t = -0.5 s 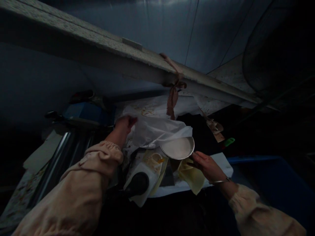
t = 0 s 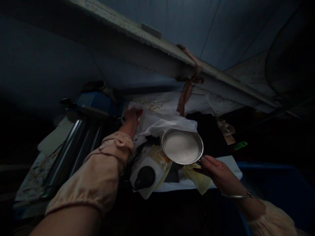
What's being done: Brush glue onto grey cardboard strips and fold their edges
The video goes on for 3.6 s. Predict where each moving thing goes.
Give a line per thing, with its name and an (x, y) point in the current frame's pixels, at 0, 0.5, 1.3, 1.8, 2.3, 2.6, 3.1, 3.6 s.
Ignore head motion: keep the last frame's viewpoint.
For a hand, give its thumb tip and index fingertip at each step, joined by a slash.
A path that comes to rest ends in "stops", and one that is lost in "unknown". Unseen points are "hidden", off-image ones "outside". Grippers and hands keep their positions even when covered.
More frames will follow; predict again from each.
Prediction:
white glue bottle with black nozzle: (151, 169) (151, 169) (154, 168) (153, 169) (151, 183) (149, 187) (151, 190) (151, 189)
metal cup with handle: (183, 146) (185, 143) (189, 142) (186, 142) (189, 139) (194, 137) stops
translucent white plastic bag: hidden (167, 119) (174, 124) (173, 124) (161, 113) (157, 109) (153, 108) (151, 112)
right hand: (201, 159)/(194, 158) (201, 156)/(196, 158) (200, 156)/(200, 162) (196, 157)/(198, 163) (205, 157)/(202, 160) (215, 158)/(209, 157) (219, 161)/(218, 168) (222, 163)/(222, 170)

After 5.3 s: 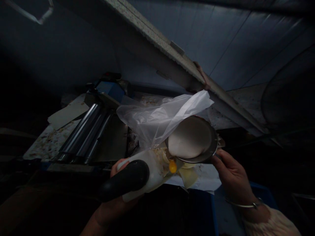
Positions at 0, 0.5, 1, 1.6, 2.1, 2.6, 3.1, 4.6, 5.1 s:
white glue bottle with black nozzle: (148, 170) (146, 171) (147, 172) (147, 173) stops
right hand: (210, 157)/(215, 166) (210, 157)/(212, 165) (210, 157)/(212, 164) (213, 156)/(215, 164) (213, 156)/(216, 164) (213, 156)/(216, 164) (215, 157)/(217, 164) stops

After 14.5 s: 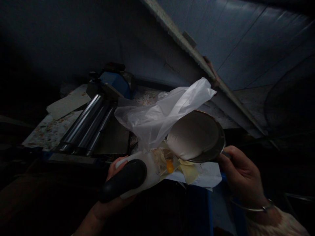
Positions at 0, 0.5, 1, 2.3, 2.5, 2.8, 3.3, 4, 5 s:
white glue bottle with black nozzle: hidden (146, 170) (146, 170) (144, 168) (143, 168) (142, 169) (138, 168) (135, 168) (140, 173)
metal cup with handle: (195, 136) (194, 136) (194, 136) (189, 134) (188, 134) (185, 135) (181, 136) (176, 137) (179, 135)
translucent white plastic bag: (159, 113) (159, 113) (158, 114) (153, 116) (152, 117) (151, 117) (151, 115) (149, 118) (156, 113)
right hand: (217, 156)/(220, 164) (216, 155)/(220, 163) (215, 155)/(218, 162) (207, 150)/(206, 155) (206, 150)/(204, 152) (204, 150)/(201, 154) (197, 151)/(194, 154) (190, 150)/(188, 153) (190, 151)/(190, 156)

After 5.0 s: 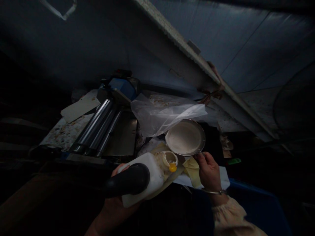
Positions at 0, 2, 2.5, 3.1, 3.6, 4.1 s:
white glue bottle with black nozzle: (149, 174) hidden hidden outside outside outside
metal cup with handle: (185, 138) (200, 169) (207, 176) (212, 192) (215, 195) (214, 196)
translucent white plastic bag: (162, 116) (153, 138) (147, 137) (139, 139) (135, 137) (132, 136)
right hand: (197, 154)/(197, 159) (243, 201)/(227, 197) (265, 221)/(249, 219) outside outside outside

